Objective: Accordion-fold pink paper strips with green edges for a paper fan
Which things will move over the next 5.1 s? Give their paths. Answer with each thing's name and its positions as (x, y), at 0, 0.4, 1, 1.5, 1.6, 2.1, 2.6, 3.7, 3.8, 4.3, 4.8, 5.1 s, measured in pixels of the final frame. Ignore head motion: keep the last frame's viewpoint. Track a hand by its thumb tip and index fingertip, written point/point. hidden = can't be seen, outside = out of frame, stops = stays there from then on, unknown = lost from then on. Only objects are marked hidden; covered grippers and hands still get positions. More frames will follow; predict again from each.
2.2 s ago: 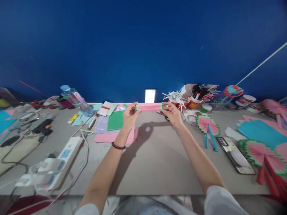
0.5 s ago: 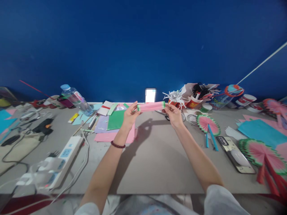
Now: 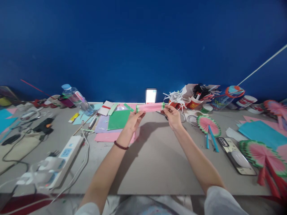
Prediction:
pleated pink paper strip with green ends: (150, 107) (150, 107) (150, 108) (150, 108) (151, 108) (151, 109) (152, 111) (150, 115) (149, 115) (148, 122) (149, 123) (149, 126)
left hand: (144, 111)/(141, 111) (142, 109)/(142, 110) (142, 110)/(141, 111) (144, 111)/(143, 111) (144, 111)/(143, 111) (143, 113)/(143, 112) (146, 115)/(145, 114) (148, 116)/(149, 115) (147, 114)/(149, 113) (151, 115)/(152, 115) (152, 116)/(152, 116) (153, 117)/(153, 118)
right hand: (164, 109)/(164, 106) (163, 109)/(164, 106) (164, 107)/(160, 111) (160, 110)/(160, 110) (161, 109)/(161, 110) (161, 111)/(161, 111) (163, 110)/(162, 111) (153, 117)/(151, 112) (154, 116)/(157, 105) (152, 116)/(153, 117) stops

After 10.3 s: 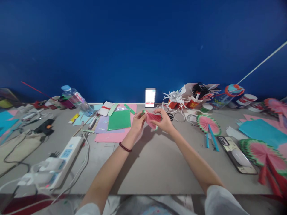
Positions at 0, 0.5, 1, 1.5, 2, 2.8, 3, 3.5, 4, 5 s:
pleated pink paper strip with green ends: (151, 119) (150, 120) (151, 119) (146, 112) (150, 114) (152, 118) stops
left hand: (148, 114)/(146, 112) (146, 112)/(145, 110) (147, 113)/(146, 112) (137, 109)/(136, 111) (141, 111)/(137, 113) (151, 116)/(149, 117) (154, 118)/(153, 117) (155, 119)/(155, 117) (154, 119)/(155, 119) (152, 117)/(154, 116)
right hand: (150, 120)/(154, 113) (151, 119)/(150, 113) (154, 117)/(150, 115) (161, 115)/(157, 109) (161, 114)/(158, 114) (153, 120)/(151, 113) (153, 119)/(150, 115) (151, 120)/(148, 118) (151, 121)/(148, 119) (153, 119)/(154, 114)

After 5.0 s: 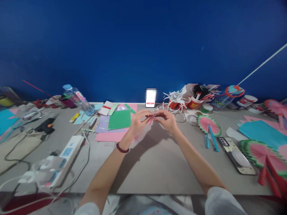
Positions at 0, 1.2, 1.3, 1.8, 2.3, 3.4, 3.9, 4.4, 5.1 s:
left hand: (152, 116)/(155, 115) (148, 112)/(147, 110) (148, 112)/(146, 110) (147, 112)/(145, 110) (148, 112)/(146, 110) (147, 112)/(144, 113) (146, 112)/(144, 112) (151, 115)/(149, 115) (147, 112)/(145, 113)
right hand: (154, 119)/(154, 114) (150, 120)/(152, 115) (150, 119)/(151, 115) (150, 119)/(150, 116) (150, 118)/(151, 116) (149, 121)/(148, 119) stops

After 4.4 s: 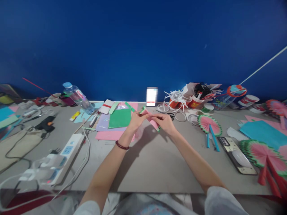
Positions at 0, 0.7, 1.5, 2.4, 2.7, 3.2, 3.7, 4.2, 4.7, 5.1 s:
pleated pink paper strip with green ends: (151, 119) (148, 116) (148, 116) (146, 115) (146, 115) (147, 114) (145, 115) (145, 114) (145, 113) (150, 117)
left hand: (152, 114)/(149, 113) (148, 111)/(146, 112) (148, 111)/(146, 112) (148, 113)/(146, 113) (148, 112)/(146, 113) (152, 116)/(151, 115) (148, 113)/(148, 113) (148, 112)/(149, 114) (140, 107)/(139, 106) (155, 117)/(156, 114)

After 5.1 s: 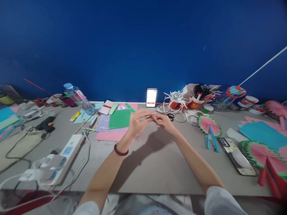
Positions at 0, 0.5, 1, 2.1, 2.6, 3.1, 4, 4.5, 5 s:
pleated pink paper strip with green ends: (150, 118) (154, 120) (154, 123) (154, 119) (147, 114) (151, 116) (152, 120) (153, 120) (155, 121)
left hand: (155, 117)/(156, 115) (161, 124)/(162, 117) (162, 125)/(162, 124) (158, 121)/(157, 118) (135, 113)/(134, 114) (146, 116)/(146, 117) (153, 117)/(154, 115) stops
right hand: (153, 118)/(150, 120) (153, 119)/(151, 120) (153, 118)/(152, 119) (155, 117)/(152, 116) (157, 114)/(156, 113) (156, 115)/(154, 114) (154, 117)/(152, 115) (156, 116)/(152, 114) (157, 115)/(154, 114)

